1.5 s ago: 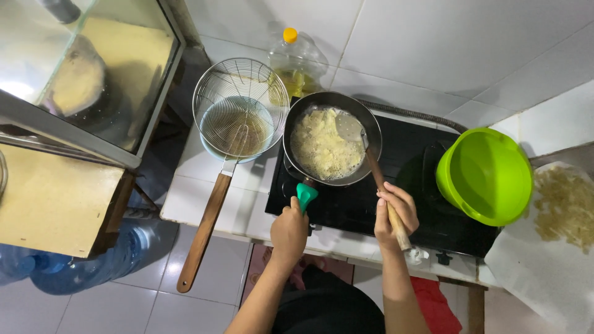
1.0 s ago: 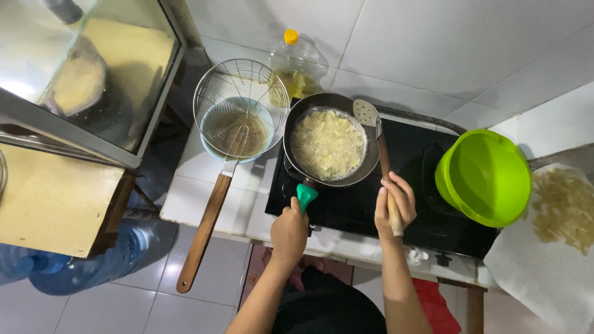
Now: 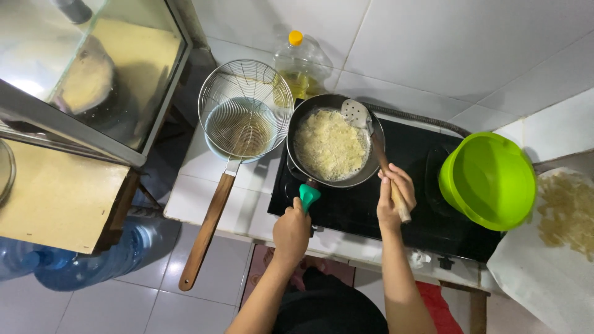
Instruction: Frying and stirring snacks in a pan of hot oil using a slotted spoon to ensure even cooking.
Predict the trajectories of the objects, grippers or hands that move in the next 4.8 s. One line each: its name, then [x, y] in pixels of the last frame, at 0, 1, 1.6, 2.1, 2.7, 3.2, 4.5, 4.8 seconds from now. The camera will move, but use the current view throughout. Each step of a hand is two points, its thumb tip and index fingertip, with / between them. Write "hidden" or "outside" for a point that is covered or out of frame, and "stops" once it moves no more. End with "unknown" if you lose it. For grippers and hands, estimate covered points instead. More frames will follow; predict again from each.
slotted metal spoon with wooden handle: [381, 158] [378, 168] [380, 169] [376, 170] [387, 174] [377, 170] stops
right hand: [387, 176]/[384, 174] [409, 175]/[400, 174] [389, 187]/[386, 183] [391, 191]/[387, 189] [425, 167]/[416, 174] [414, 154]/[407, 165] [398, 184]/[396, 180] [396, 185]/[396, 182]

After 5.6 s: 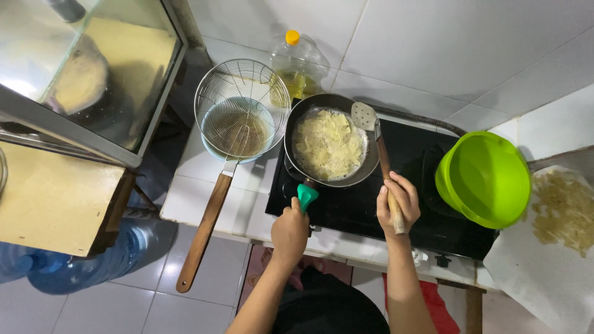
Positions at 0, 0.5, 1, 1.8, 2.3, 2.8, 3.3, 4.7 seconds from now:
slotted metal spoon with wooden handle: [384, 162] [382, 167] [371, 164] [374, 169] [375, 168] [366, 168] [353, 174] [382, 158]
right hand: [384, 184]/[383, 181] [401, 177]/[401, 175] [393, 170]/[390, 169] [387, 189]/[386, 187] [390, 189]/[388, 186] [380, 189]/[377, 186] [365, 194]/[362, 193] [385, 179]/[383, 176]

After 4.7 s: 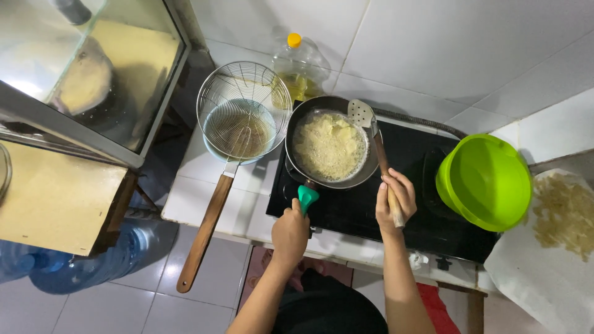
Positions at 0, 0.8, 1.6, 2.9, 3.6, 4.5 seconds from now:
slotted metal spoon with wooden handle: [382, 160] [383, 162] [377, 171] [378, 164] [363, 167] [376, 161]
right hand: [385, 180]/[383, 177] [389, 183]/[387, 181] [399, 170]/[391, 173] [389, 183]/[386, 181] [372, 186]/[370, 184] [382, 182]/[380, 179]

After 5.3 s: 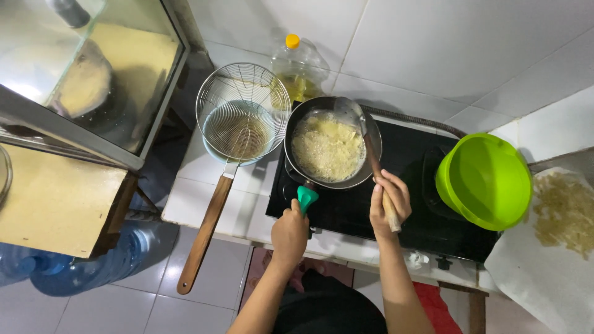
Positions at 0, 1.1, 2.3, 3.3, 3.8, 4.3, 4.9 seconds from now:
slotted metal spoon with wooden handle: [374, 161] [383, 166] [383, 175] [370, 175] [368, 174] [384, 165] [383, 168]
right hand: [380, 183]/[377, 180] [390, 183]/[386, 181] [411, 182]/[402, 182] [382, 194]/[377, 193] [376, 195]/[371, 194] [389, 189]/[385, 187] [397, 189]/[392, 187]

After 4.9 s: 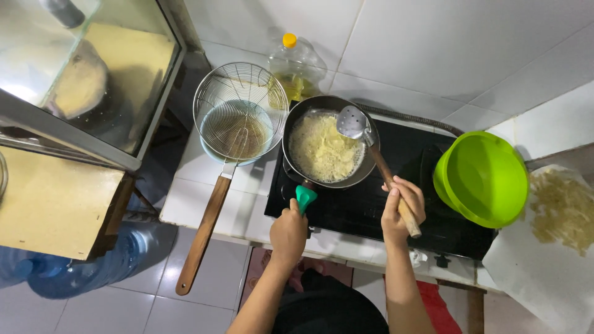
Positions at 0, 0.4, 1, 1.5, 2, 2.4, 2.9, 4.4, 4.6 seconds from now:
slotted metal spoon with wooden handle: [382, 167] [381, 164] [381, 162] [381, 169] [365, 169] [375, 171] stops
right hand: [396, 187]/[391, 186] [383, 185]/[381, 182] [385, 185]/[382, 182] [396, 175]/[394, 176] [391, 173]/[385, 174] [404, 182]/[398, 181] [392, 187]/[388, 185] [398, 193]/[390, 191] [395, 192]/[389, 191]

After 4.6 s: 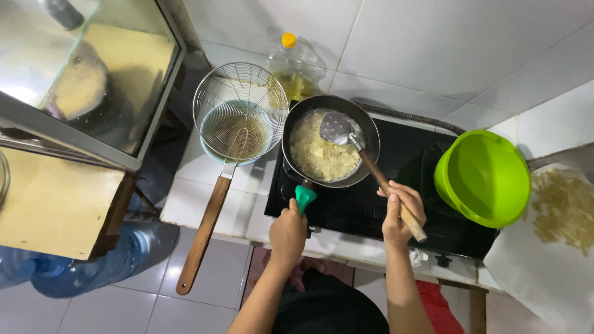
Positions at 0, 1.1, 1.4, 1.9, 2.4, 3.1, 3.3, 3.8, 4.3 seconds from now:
slotted metal spoon with wooden handle: [375, 171] [369, 157] [374, 156] [374, 166] [356, 163] [361, 158] [368, 158] [371, 160] [375, 176]
left hand: [302, 218]/[292, 203] [276, 205]/[270, 188] [278, 208]/[270, 190] [302, 222]/[292, 208] [305, 215]/[300, 217] stops
right hand: [394, 192]/[388, 191] [382, 180]/[377, 177] [382, 179]/[378, 175] [393, 182]/[387, 178] [375, 183]/[370, 181] [369, 182]/[366, 179] [370, 179]/[367, 176] [374, 183]/[370, 180] [403, 180]/[391, 182]

